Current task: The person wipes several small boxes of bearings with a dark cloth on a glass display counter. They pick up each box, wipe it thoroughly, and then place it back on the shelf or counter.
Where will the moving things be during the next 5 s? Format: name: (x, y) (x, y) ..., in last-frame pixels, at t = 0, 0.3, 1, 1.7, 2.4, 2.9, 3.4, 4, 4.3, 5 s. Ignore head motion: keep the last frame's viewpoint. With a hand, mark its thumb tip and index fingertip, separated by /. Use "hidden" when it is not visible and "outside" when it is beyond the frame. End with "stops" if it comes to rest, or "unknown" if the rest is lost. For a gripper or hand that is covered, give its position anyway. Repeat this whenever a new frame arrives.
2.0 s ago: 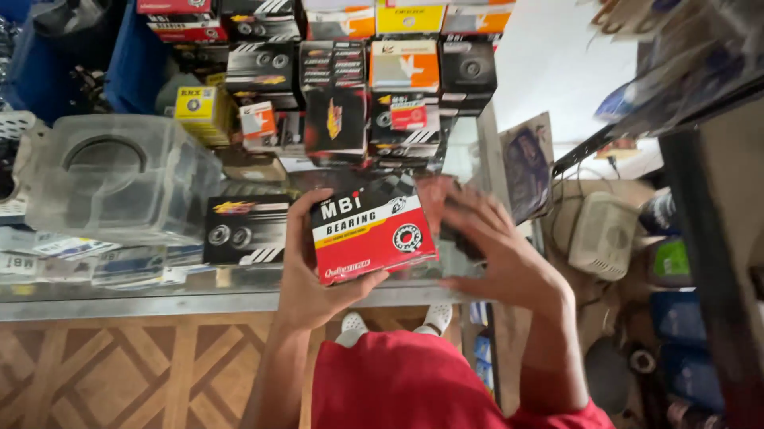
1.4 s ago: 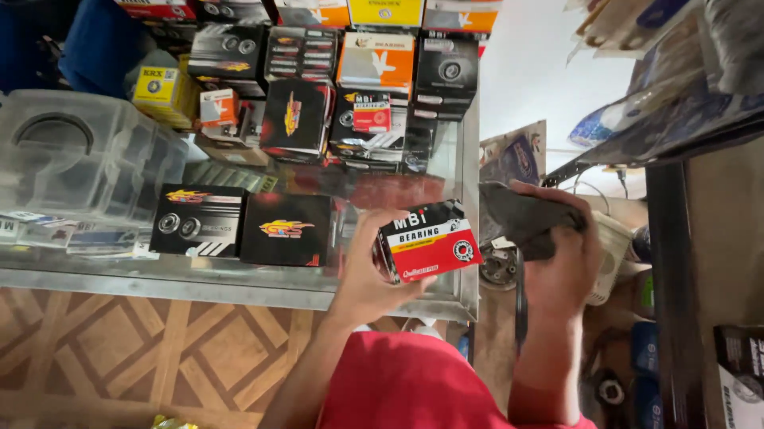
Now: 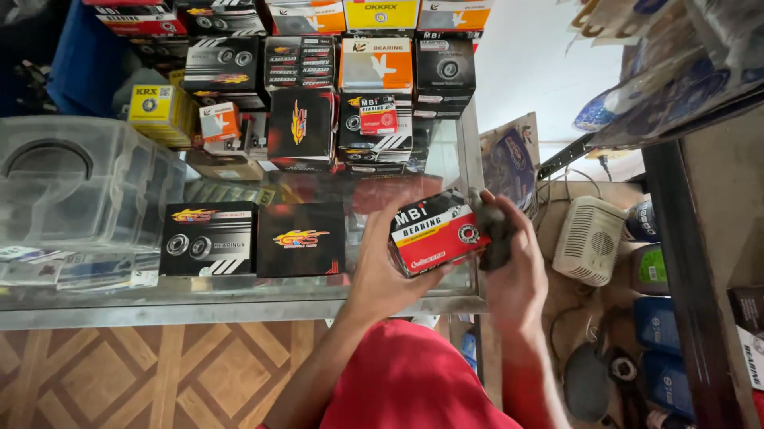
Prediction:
red and black MBI bearing box: (436, 234) (432, 232) (437, 238) (438, 242) (437, 243) (438, 245) (416, 251) (427, 246) (443, 246) (452, 239)
dark cloth: (492, 232) (494, 210) hidden hidden hidden hidden (439, 235) (467, 227) (489, 233) (495, 229)
left hand: (452, 273)/(415, 200) (449, 267)/(419, 213) (444, 279)/(424, 220) (443, 281)/(424, 223) (449, 284)/(427, 223) (442, 286)/(412, 210) (436, 291)/(403, 212) (439, 287)/(398, 204) (438, 296)/(423, 199) (433, 278)/(448, 179)
right hand: (507, 235)/(498, 198) (499, 214)/(491, 188) (427, 122)/(465, 70) (417, 110)/(476, 70) (417, 111)/(479, 79) (440, 119)/(500, 86) (430, 257)/(424, 219) (460, 236)/(460, 213) (488, 229)/(481, 211) (520, 230)/(519, 206)

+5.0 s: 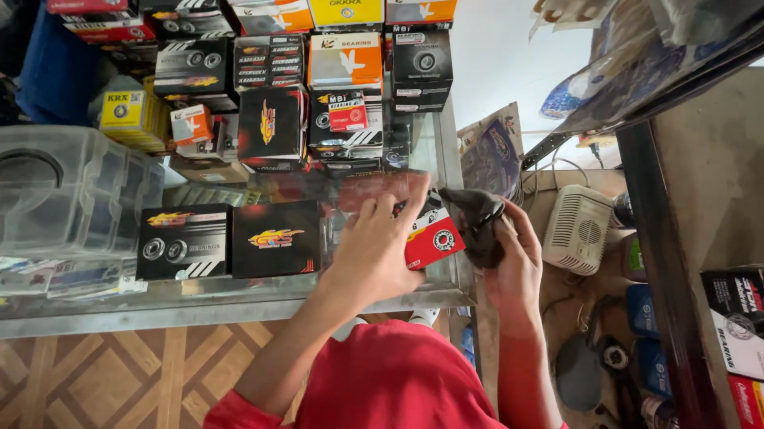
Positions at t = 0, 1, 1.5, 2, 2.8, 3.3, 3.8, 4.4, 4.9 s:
red and black MBI bearing box: (431, 235) (429, 239) (427, 251) (431, 251) (409, 254) (409, 246) (410, 248) (418, 244) (409, 238)
dark cloth: (476, 223) (460, 273) (446, 222) (468, 245) (453, 254) (463, 257) (451, 234) (456, 187) (455, 223)
left hand: (413, 274)/(425, 175) (423, 283)/(427, 185) (421, 298)/(435, 210) (400, 282)/(445, 195) (420, 310)/(377, 219) (406, 305)/(379, 204) (392, 309)/(384, 197) (451, 283)/(391, 206) (388, 298)/(397, 223)
right hand: (501, 224)/(500, 199) (511, 241)/(446, 224) (432, 302)/(451, 205) (426, 291)/(464, 213) (463, 253)/(439, 228) (477, 254)/(463, 239) (461, 263)/(456, 224) (473, 197)/(463, 173) (454, 227)/(446, 212)

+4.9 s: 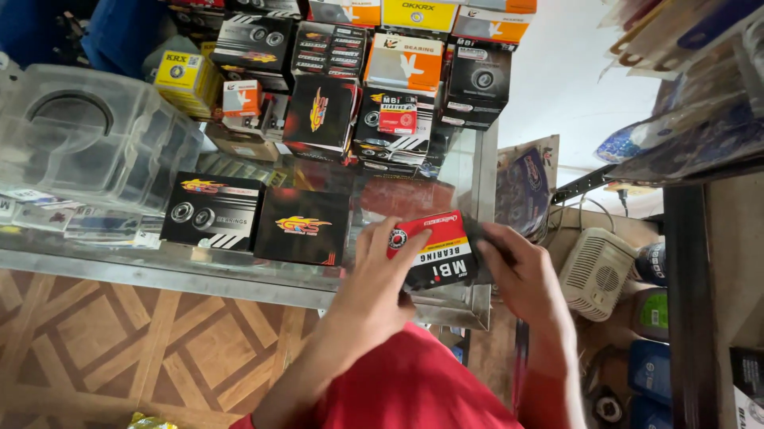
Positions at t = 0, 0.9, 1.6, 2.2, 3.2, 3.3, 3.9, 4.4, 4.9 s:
red and black MBI bearing box: (436, 250) (439, 236) (430, 258) (438, 253) (442, 261) (442, 260) (443, 260) (467, 266) (456, 253)
dark cloth: (483, 244) (482, 212) (478, 242) (437, 182) (489, 241) (488, 242) (495, 259) (508, 281) (477, 303)
left hand: (402, 304)/(427, 233) (381, 258)/(437, 208) (422, 308)/(401, 210) (391, 286)/(434, 197) (401, 298)/(452, 214) (405, 296)/(454, 215) (409, 287)/(445, 208) (439, 299)/(468, 206) (428, 287)/(459, 195)
right hand: (482, 247)/(476, 232) (480, 232)/(480, 202) (469, 254)/(469, 218) (461, 197)/(444, 184) (483, 257)/(482, 230) (474, 267)/(477, 231) (499, 265)/(510, 231) (526, 269)/(474, 239) (482, 278)/(483, 247)

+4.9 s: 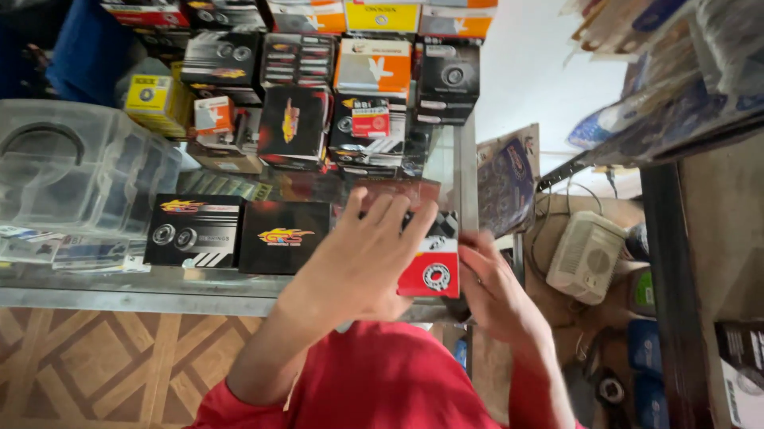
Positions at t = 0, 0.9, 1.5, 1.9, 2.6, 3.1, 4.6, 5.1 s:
red and black MBI bearing box: (430, 257) (472, 75) (479, 61) (471, 62) (467, 62) (472, 59) (449, 56) (449, 56)
dark cloth: (460, 304) (436, 270) stops
black box with flame logo: (284, 237) (284, 237) (284, 237) (284, 237) (284, 237) (284, 237) (284, 237) (211, 249)
left hand: (407, 293)/(425, 200) (435, 107)/(460, 33) (448, 93)/(468, 29) (435, 104)/(467, 33) (429, 99)/(462, 31) (433, 103)/(458, 25) (352, 306)/(301, 276) (325, 323)/(301, 334)
right hand: (463, 279)/(461, 248) (464, 121)/(501, 44) (477, 107)/(504, 40) (473, 108)/(502, 47) (465, 114)/(496, 51) (466, 115)/(500, 54) (377, 260)/(386, 217) (308, 290)/(317, 203)

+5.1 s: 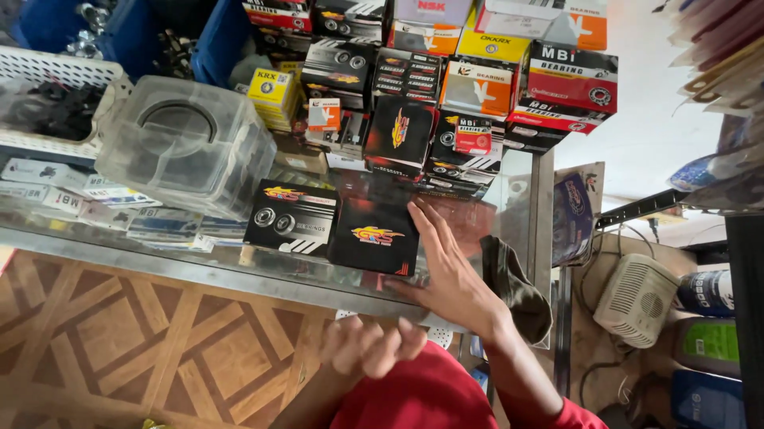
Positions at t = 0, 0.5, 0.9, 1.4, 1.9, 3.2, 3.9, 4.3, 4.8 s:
dark cloth: (517, 290) (517, 290) (517, 290) (517, 290) (517, 290) (428, 247) (479, 241) (517, 246) (490, 233)
black box with flame logo: (375, 235) (378, 241) (395, 243) (412, 250) (438, 250) (459, 262) (441, 270) (458, 246) (443, 245)
left hand: (405, 321)/(390, 328) (397, 394)/(375, 370) (419, 356)/(413, 344) (407, 302)/(362, 225) (433, 295)/(412, 204) (434, 309)/(432, 227) (451, 315)/(437, 232) (458, 262)/(436, 222) (433, 254)/(424, 229)
right hand: (388, 287)/(410, 205) (394, 291)/(412, 213) (409, 294)/(428, 210) (428, 302)/(448, 217) (474, 310)/(504, 224) (412, 317)/(421, 260) (456, 290)/(466, 249) (523, 268)/(532, 234) (476, 287)/(480, 246)

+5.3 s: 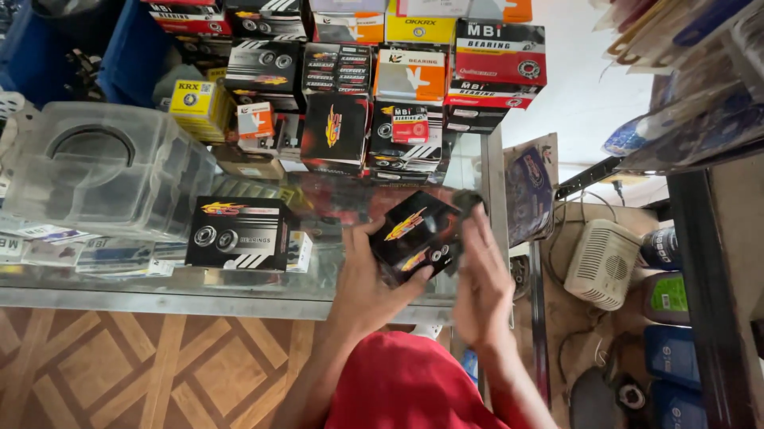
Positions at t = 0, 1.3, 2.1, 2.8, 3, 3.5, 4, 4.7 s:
dark cloth: (466, 212) (421, 270) (451, 272) (399, 212) (403, 214) (419, 203) (465, 250) (466, 276)
black box with flame logo: (417, 236) (405, 249) (409, 252) (378, 266) (383, 269) (392, 259) (391, 247) (405, 248)
left hand: (424, 275)/(381, 226) (412, 302)/(416, 208) (372, 295)/(406, 211) (381, 316)/(387, 239) (389, 315)/(386, 236) (391, 310)/(392, 225) (370, 307)/(382, 213) (392, 300)/(410, 210)
right hand: (462, 264)/(464, 222) (438, 308)/(425, 274) (460, 283)/(456, 247) (415, 286)/(402, 225) (424, 249)/(401, 217) (426, 264)/(421, 212) (472, 270)/(471, 239) (477, 282)/(463, 241)

